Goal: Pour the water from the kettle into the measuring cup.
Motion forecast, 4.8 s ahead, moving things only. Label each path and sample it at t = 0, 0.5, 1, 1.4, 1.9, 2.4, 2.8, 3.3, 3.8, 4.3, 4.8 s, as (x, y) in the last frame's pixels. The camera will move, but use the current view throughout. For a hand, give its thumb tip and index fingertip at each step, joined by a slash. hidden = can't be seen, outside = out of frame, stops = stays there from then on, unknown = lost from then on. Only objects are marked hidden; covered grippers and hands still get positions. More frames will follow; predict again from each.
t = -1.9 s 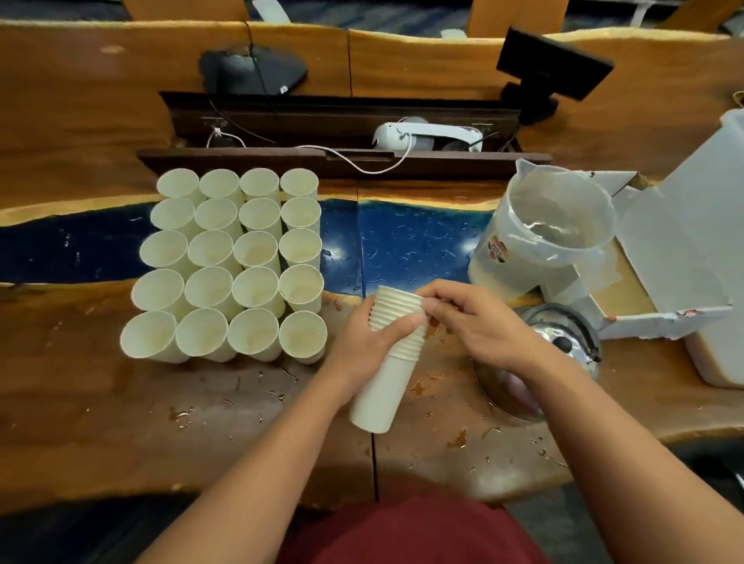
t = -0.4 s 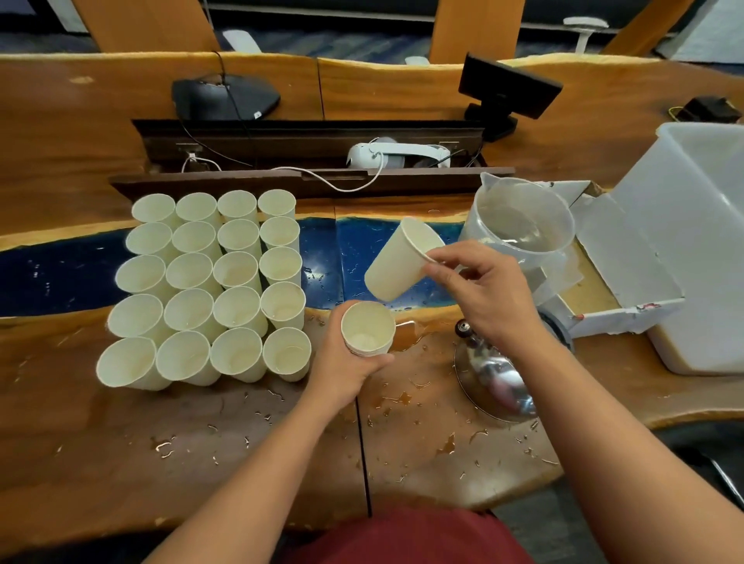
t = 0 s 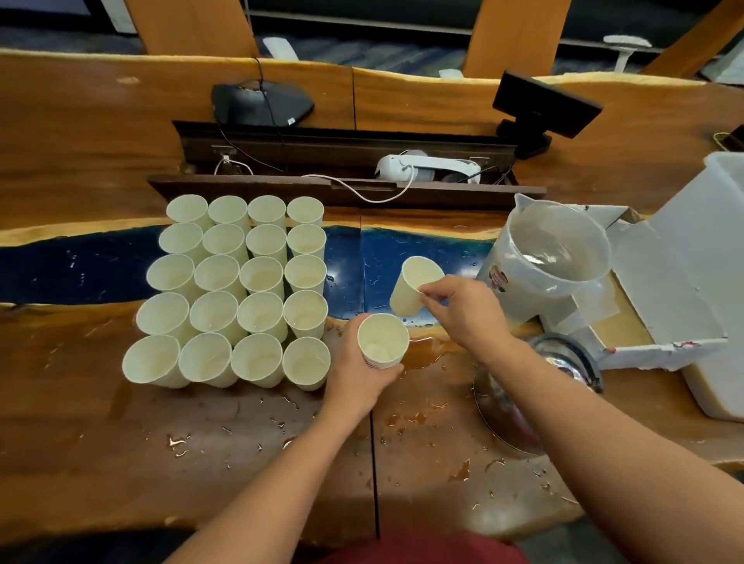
stack of white paper cups: (382, 345) (383, 314) (384, 307) (384, 306) (381, 306) (386, 319) (393, 323) (393, 324) (396, 310) (400, 295) (400, 294)
white paper cup: (415, 286) (406, 273) (378, 234) (374, 227) stops
white paper cup: hidden hidden hidden hidden hidden hidden hidden (407, 260) (432, 257) (422, 249) (410, 224)
left hand: (406, 368)/(375, 317) (406, 334)/(376, 287) (403, 328)/(374, 281) (403, 327)/(373, 279) (410, 320)/(379, 281) (415, 332)/(382, 288) (418, 335)/(389, 294) (413, 341)/(386, 294) (420, 328)/(387, 282) (420, 311)/(388, 269) (420, 312)/(389, 270)
right hand: (424, 299)/(419, 284) (412, 284)/(406, 279) (386, 240)/(381, 243) (378, 237)/(378, 213) (391, 311)/(380, 309) (400, 323)/(387, 318) (406, 328)/(395, 322) (423, 275)/(416, 259) (438, 265)/(433, 258) (429, 258)/(423, 252) (417, 241)/(412, 221)

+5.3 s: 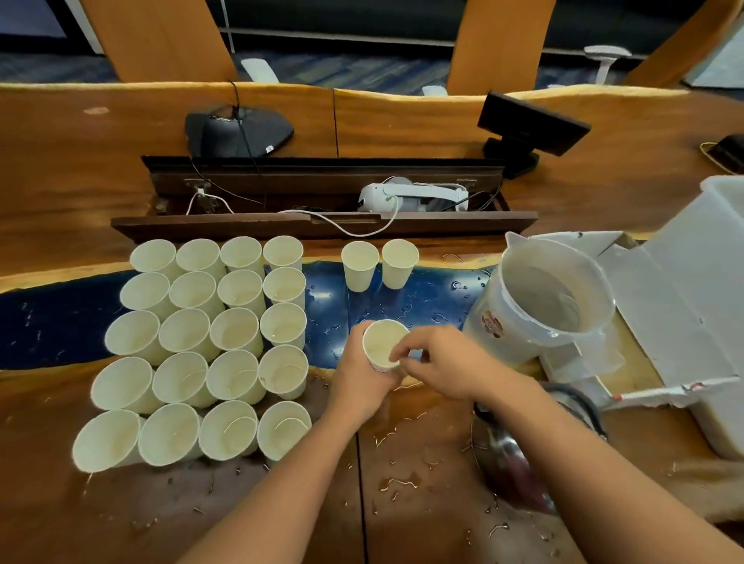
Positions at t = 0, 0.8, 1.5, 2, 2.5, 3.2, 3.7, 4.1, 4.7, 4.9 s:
stack of white paper cups: (385, 352) (396, 374) (400, 367) (402, 357) (403, 358) (411, 389) (418, 406) stops
white paper cup: hidden hidden (435, 290) (435, 277) (437, 262) (441, 267) stops
clear plastic measuring cup: (539, 305) (539, 305) (539, 305) (539, 305) (539, 305) (539, 305) (539, 305) (537, 312) (524, 271) (526, 268)
left hand: (417, 365)/(381, 322) (427, 395)/(390, 345) (423, 388)/(391, 339) (423, 374)/(391, 327) (424, 376)/(393, 329) (432, 415)/(405, 353) (432, 439)/(419, 371) (441, 439)/(431, 374) (442, 444)/(434, 379) (456, 438)/(433, 375)
right hand: (401, 360)/(387, 357) (404, 393)/(396, 380) (438, 294)/(436, 292) (440, 286)/(440, 289) (442, 286)/(444, 266) (511, 384)/(504, 370) (586, 371)/(592, 346) (573, 342)/(594, 340) (553, 297)/(569, 299) (542, 316)/(594, 297)

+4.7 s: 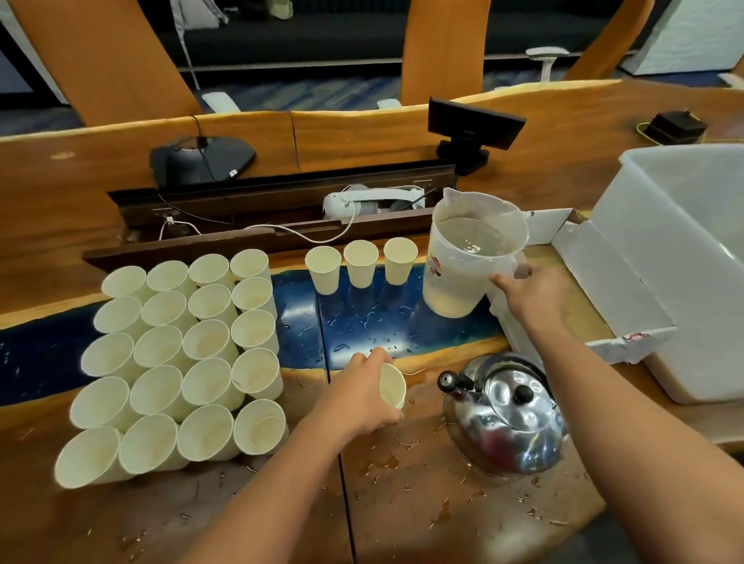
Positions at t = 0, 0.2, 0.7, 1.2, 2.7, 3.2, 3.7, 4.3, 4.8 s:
clear plastic measuring cup: (472, 254) (471, 237) stops
steel kettle with black handle: (506, 414) (506, 414) hidden hidden (507, 427) (504, 388) (448, 295) (380, 267) (371, 272)
left hand: (405, 417)/(394, 360) (416, 408)/(393, 356) (346, 289)/(329, 274) (328, 293)/(297, 270) (444, 378)/(456, 378) (455, 334)/(465, 333) (383, 231)/(395, 236) (323, 213)/(331, 199) (312, 218)/(323, 217)
right hand: (494, 271)/(511, 272) (485, 289)/(532, 267) (414, 289)/(417, 274) (396, 273)/(397, 268) (498, 381)/(510, 377) (501, 346)/(521, 357) (433, 220)/(429, 205) (343, 193)/(343, 189) (330, 204)/(333, 200)

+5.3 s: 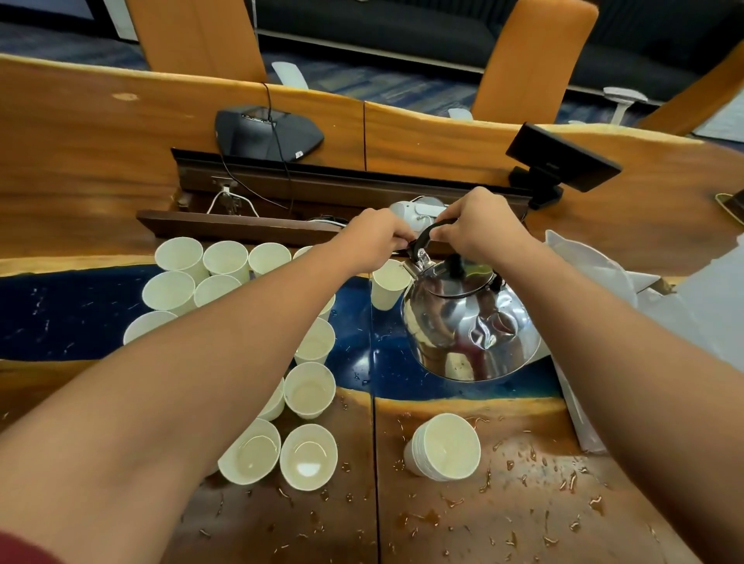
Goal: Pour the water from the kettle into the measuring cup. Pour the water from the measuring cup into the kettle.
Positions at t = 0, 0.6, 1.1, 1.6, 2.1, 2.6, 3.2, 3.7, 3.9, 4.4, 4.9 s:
clear plastic measuring cup: (580, 283) (580, 283) (580, 283) (569, 294) (558, 305) (564, 310) (588, 366) (598, 403) stops
steel kettle with black handle: (468, 314) (473, 311) (463, 315) (521, 325) outside outside (718, 199) (597, 257) (592, 267) (575, 270) (556, 267)
left hand: (402, 242)/(414, 236) (397, 243)/(414, 235) (398, 236)/(421, 234) (459, 208)/(489, 205) (554, 312)/(535, 288) (560, 311)/(543, 295) (573, 381)/(568, 357) (596, 427)/(572, 395) (599, 381)/(538, 360) (471, 237)/(459, 217) (461, 235)/(464, 227)
right hand: (431, 227)/(437, 221) (433, 226)/(437, 219) (440, 227)/(441, 225) (538, 213)/(534, 210) outside outside outside (595, 185)/(582, 177) (579, 201)/(565, 193) (541, 210)/(527, 202) (514, 216)/(502, 209)

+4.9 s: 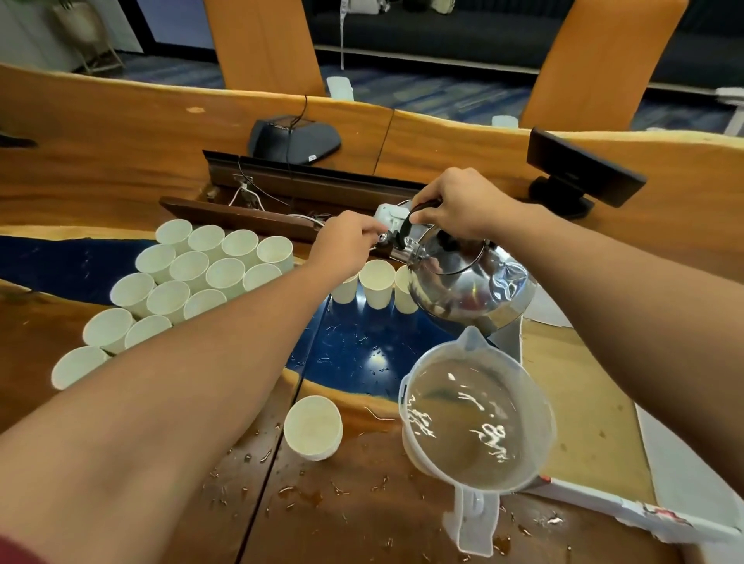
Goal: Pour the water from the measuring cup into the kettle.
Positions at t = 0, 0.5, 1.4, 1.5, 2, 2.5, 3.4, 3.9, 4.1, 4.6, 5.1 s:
steel kettle with black handle: (468, 273) (470, 266) (475, 261) (475, 262) (467, 269) (487, 274) (507, 275) (516, 272) (518, 273) (520, 275) (497, 276)
left hand: (374, 232)/(385, 225) (386, 229)/(388, 225) (385, 226)/(389, 226) (386, 227)/(389, 226) (388, 220)/(391, 219) (412, 217)/(416, 217) (411, 245)/(424, 235) (412, 250)/(431, 236) (413, 251)/(433, 237) (407, 253)/(433, 237) (397, 246)/(428, 223)
right hand: (412, 215)/(409, 208) (403, 212)/(401, 206) (403, 212)/(401, 206) (402, 212)/(400, 205) (411, 209)/(408, 204) (439, 205)/(436, 201) (443, 219)/(441, 212) (450, 218)/(447, 211) (451, 220)/(449, 212) (452, 218)/(450, 211) (451, 208)/(450, 202)

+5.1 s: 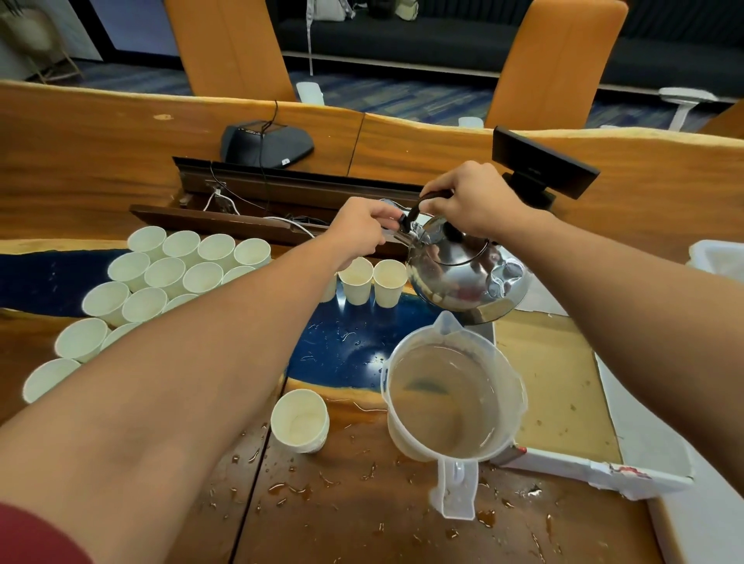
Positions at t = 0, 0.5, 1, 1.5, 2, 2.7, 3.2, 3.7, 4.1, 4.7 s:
stack of white paper cups: (301, 421) (301, 421) (301, 421) (301, 421) (301, 421) (301, 421) (301, 403) (305, 364) (300, 368) (300, 371)
white paper cup: hidden hidden hidden hidden hidden hidden hidden (301, 351) (305, 282) (303, 308)
steel kettle with black handle: (467, 265) (428, 235) (358, 329) outside outside (356, 552) stops
left hand: (371, 240)/(400, 217) (347, 176)/(363, 155) (245, 266)/(249, 229) outside outside (310, 461)/(278, 382) (320, 444)/(307, 378) (327, 392)/(307, 344) (319, 391)/(296, 341) (316, 393)/(298, 344)
right hand: (420, 201)/(418, 196) (389, 148)/(384, 146) (258, 232)/(253, 207) outside outside (297, 447)/(300, 425) (302, 430)/(305, 427) (291, 371)/(297, 369) (304, 293)/(309, 292) (307, 321)/(309, 296)

